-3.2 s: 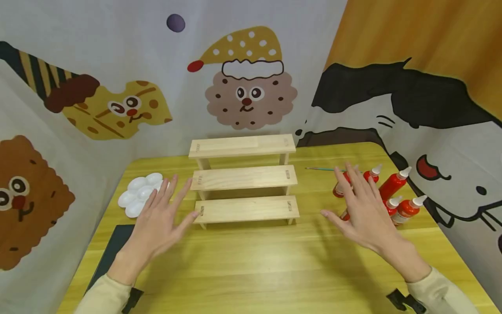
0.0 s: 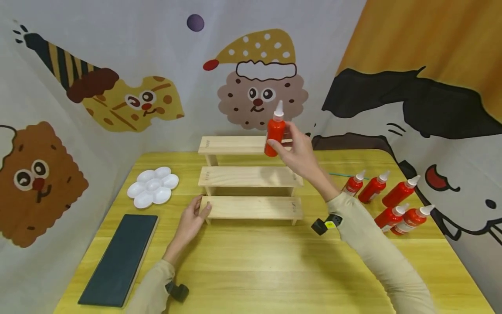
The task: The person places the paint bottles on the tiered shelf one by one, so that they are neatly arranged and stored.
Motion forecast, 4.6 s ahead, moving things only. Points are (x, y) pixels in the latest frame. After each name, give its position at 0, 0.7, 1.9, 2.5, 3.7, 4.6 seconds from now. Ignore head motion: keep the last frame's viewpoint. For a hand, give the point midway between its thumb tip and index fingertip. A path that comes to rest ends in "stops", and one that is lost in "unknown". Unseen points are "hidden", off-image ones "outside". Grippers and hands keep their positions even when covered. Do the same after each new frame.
red paint bottle with white nozzle: (275, 133) (223, 127) (220, 131) stops
right hand: (274, 133) (223, 126) (278, 122) (359, 147) (400, 207) (387, 223)

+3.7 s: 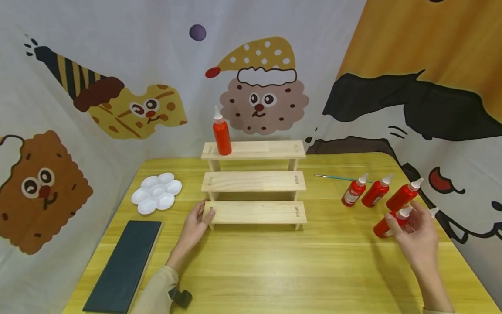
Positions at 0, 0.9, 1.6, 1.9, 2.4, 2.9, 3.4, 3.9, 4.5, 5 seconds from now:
red paint bottle with white nozzle: (390, 225) (389, 222) (389, 214) (384, 204) (358, 174) (310, 141) (263, 134) (256, 135) stops
right hand: (403, 210) (391, 226) (391, 217) (384, 205) (355, 176) (307, 144) (261, 135) (255, 136) (283, 131) (326, 138)

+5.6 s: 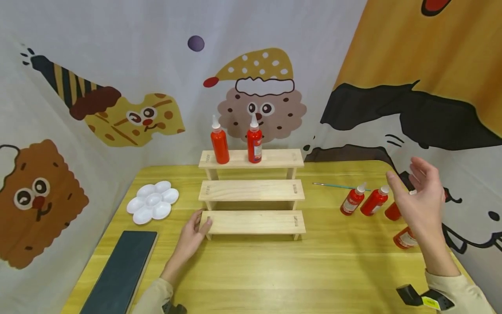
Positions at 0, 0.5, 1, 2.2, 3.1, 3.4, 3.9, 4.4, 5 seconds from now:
red paint bottle with white nozzle: (407, 237) (407, 237) (410, 234) (411, 224) (359, 163) (324, 145) (290, 139) (285, 140) (285, 140)
right hand: (406, 166) (442, 201) (427, 222) (419, 218) (360, 158) (324, 141) (290, 135) (286, 136) (319, 140)

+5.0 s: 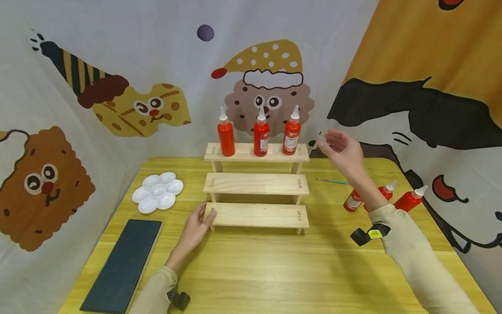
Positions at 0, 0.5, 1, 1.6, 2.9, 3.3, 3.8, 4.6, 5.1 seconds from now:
red paint bottle with white nozzle: (354, 201) (354, 201) (354, 201) (361, 202) (334, 168) (306, 162) (261, 167) (225, 168) (225, 169)
right hand: (326, 136) (355, 153) (363, 174) (359, 205) (330, 170) (302, 168) (261, 172) (226, 174) (245, 171)

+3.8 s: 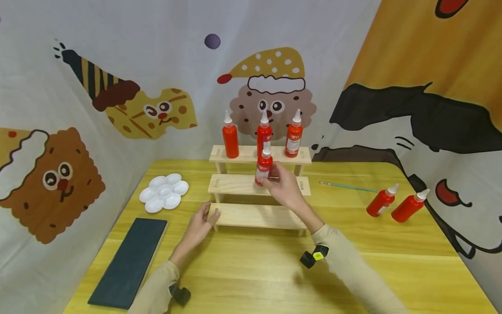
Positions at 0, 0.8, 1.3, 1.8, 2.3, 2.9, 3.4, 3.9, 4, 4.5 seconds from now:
red paint bottle with white nozzle: (264, 167) (229, 169) stops
right hand: (263, 173) (230, 174) (248, 172) (291, 170) (337, 165) (385, 170) (395, 182) (388, 195) (388, 197) (384, 197)

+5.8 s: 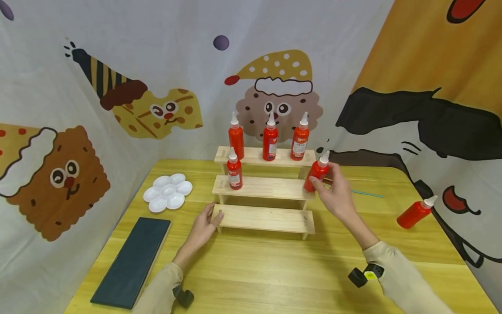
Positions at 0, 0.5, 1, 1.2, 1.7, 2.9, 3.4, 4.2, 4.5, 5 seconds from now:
red paint bottle with white nozzle: (317, 174) (285, 170) (267, 171) stops
red paint bottle with white nozzle: (415, 214) (415, 214) (415, 214) (415, 214) (415, 214) (415, 214) (415, 214) (410, 210) (410, 209) (394, 190)
right hand: (318, 171) (284, 167) (267, 169) (266, 170) (284, 168) (424, 169) (444, 192) (424, 207) (421, 211) (408, 195)

